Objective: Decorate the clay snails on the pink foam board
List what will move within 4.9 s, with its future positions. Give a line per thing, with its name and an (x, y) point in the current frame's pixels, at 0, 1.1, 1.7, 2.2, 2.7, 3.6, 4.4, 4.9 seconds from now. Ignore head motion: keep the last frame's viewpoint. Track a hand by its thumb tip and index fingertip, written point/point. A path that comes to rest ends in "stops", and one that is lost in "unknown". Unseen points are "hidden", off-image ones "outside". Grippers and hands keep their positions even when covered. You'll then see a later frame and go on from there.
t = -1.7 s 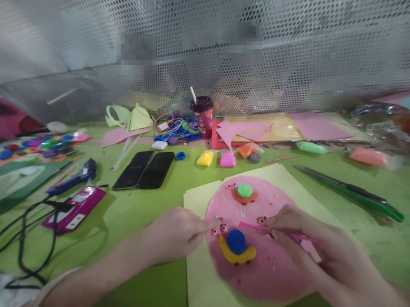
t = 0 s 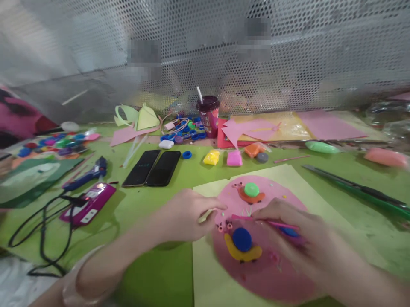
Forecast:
pink plastic sculpting tool: (269, 224) (256, 228) (255, 231) (257, 231) (255, 228) (250, 233) (242, 234) (241, 238)
left hand: (214, 213)/(226, 212) (222, 220)/(223, 222) (219, 222)/(220, 224) (211, 220)/(210, 222) (208, 227)/(212, 230) (211, 228)/(214, 227) unknown
right hand: (262, 225)/(252, 224) (252, 226)/(244, 227) (250, 228)/(242, 228) (251, 228)/(245, 227) (252, 227)/(244, 227) (245, 230)/(237, 232) (240, 235)/(227, 229) (242, 231)/(239, 246)

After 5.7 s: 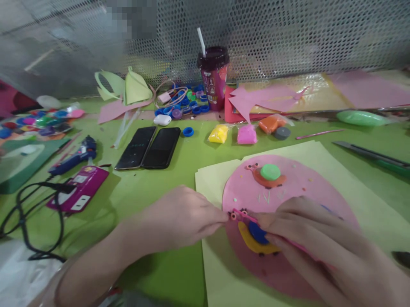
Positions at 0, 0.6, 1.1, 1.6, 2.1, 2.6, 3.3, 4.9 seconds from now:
pink plastic sculpting tool: (281, 237) (291, 226) (288, 229) (290, 228) (287, 230) (289, 229) (289, 234) (358, 240)
left hand: (222, 221)/(227, 225) (228, 218)/(236, 218) (225, 215)/(240, 213) (224, 216)/(238, 215) (224, 217)/(237, 215) (225, 217)/(239, 215) (224, 216)/(238, 216) (210, 186)/(235, 177)
right hand: (286, 239)/(267, 238) (284, 226)/(267, 219) (281, 225)/(261, 216) (284, 228)/(265, 221) (284, 230)/(265, 222) (287, 229)/(266, 219) (288, 231)/(265, 223) (348, 236)/(325, 229)

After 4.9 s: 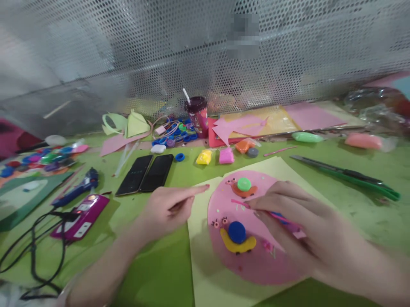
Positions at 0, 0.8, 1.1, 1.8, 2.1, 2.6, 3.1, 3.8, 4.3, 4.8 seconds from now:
pink plastic sculpting tool: (269, 215) (295, 233) (278, 241) (273, 244) (270, 233) (278, 232) (308, 180) (308, 222) stops
round pink foam board with clay snails: (258, 225) (258, 225) (258, 225) (258, 225) (258, 225) (258, 225) (258, 225) (256, 233) (269, 252) (269, 252)
pale yellow paper sheets: (259, 228) (259, 228) (259, 228) (259, 228) (259, 228) (259, 228) (259, 228) (257, 231) (270, 252) (270, 252)
small lump of black clay: hidden (244, 212) (248, 227) (244, 228) (245, 225) hidden hidden hidden hidden hidden
left hand: (192, 198)/(211, 189) (259, 226)/(249, 211) (266, 244)/(255, 224) (271, 236)/(249, 227) (271, 231)/(249, 224) (267, 226)/(255, 219) (250, 205)/(244, 209) (224, 176)/(220, 181) (264, 186)/(257, 196) (262, 187)/(262, 199)
right hand: (263, 214)/(252, 212) (344, 274)/(303, 248) (322, 284)/(282, 258) (326, 286)/(274, 261) (307, 271)/(274, 254) (310, 263)/(281, 245) (292, 178)/(280, 176) (318, 192)/(294, 195) (277, 191)/(271, 186) (267, 193)/(262, 199)

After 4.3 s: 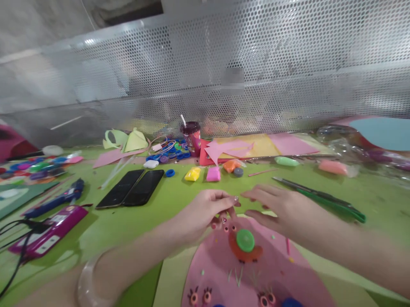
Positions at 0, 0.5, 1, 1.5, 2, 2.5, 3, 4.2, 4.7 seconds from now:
small lump of black clay: hidden hidden (231, 224) (233, 231) (224, 219) (217, 211) (212, 205) (211, 207) (216, 209)
left hand: (239, 199)/(234, 210) (238, 201)/(239, 213) (243, 232)/(227, 220) (245, 235)/(229, 226) (232, 209)/(222, 209) (226, 206)/(221, 208) (226, 202)/(222, 207) (225, 208)/(219, 212) (226, 211)/(220, 215)
right hand: (251, 204)/(247, 200) (242, 205)/(237, 212) (247, 222)/(239, 229) (248, 226)/(239, 234) (252, 214)/(245, 217) (254, 199)/(247, 202) (260, 207)/(241, 203) (254, 201)/(249, 204) (252, 211)/(246, 207)

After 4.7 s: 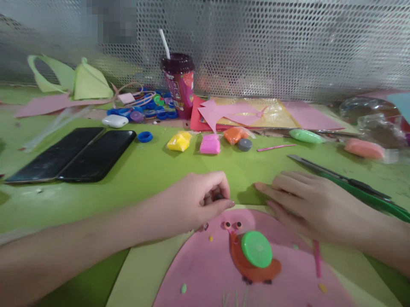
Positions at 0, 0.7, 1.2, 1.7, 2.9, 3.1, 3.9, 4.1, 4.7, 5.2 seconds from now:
small lump of black clay: (217, 196) (217, 198) (217, 197) (216, 197) (218, 197) (214, 196) hidden hidden hidden (208, 197)
left hand: (234, 202)/(223, 206) (231, 203)/(222, 207) (228, 204)/(222, 206) (231, 203)/(223, 206) (231, 203)/(224, 204) (236, 200)/(224, 205) (215, 228)/(234, 230) (211, 229)/(234, 233) (218, 227)/(239, 231) (228, 199)/(251, 188)
right hand: (271, 203)/(260, 194) (279, 193)/(264, 190) (277, 192)/(262, 187) (273, 204)/(260, 203) (260, 224)/(241, 219) (267, 224)/(245, 225) (272, 232)/(255, 236) (272, 232)/(267, 243) (265, 230)/(261, 243) (275, 201)/(259, 203)

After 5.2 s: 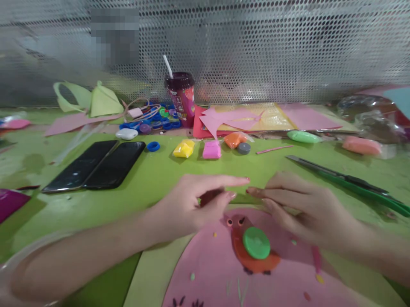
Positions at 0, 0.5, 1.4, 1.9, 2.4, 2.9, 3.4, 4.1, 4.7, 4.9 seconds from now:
small lump of black clay: (210, 197) (237, 212) (239, 216) (241, 219) (208, 190) (210, 194) (210, 194) (210, 195) (215, 193) (216, 193)
left hand: (227, 198)/(247, 187) (246, 224)/(244, 208) (249, 227)/(236, 220) (251, 230)/(238, 224) (233, 188)/(219, 193) (234, 195)/(220, 198) (233, 195)/(219, 199) (234, 197)/(219, 201) (231, 196)/(223, 201) (232, 197)/(225, 202)
right hand: (269, 198)/(255, 200) (268, 220)/(251, 226) (265, 216)/(259, 216) (264, 223)/(254, 227) (262, 184)/(258, 191) (276, 199)/(258, 198) (276, 211)/(252, 187) (269, 193)/(260, 192) (268, 197)/(260, 196) (275, 199)/(259, 195)

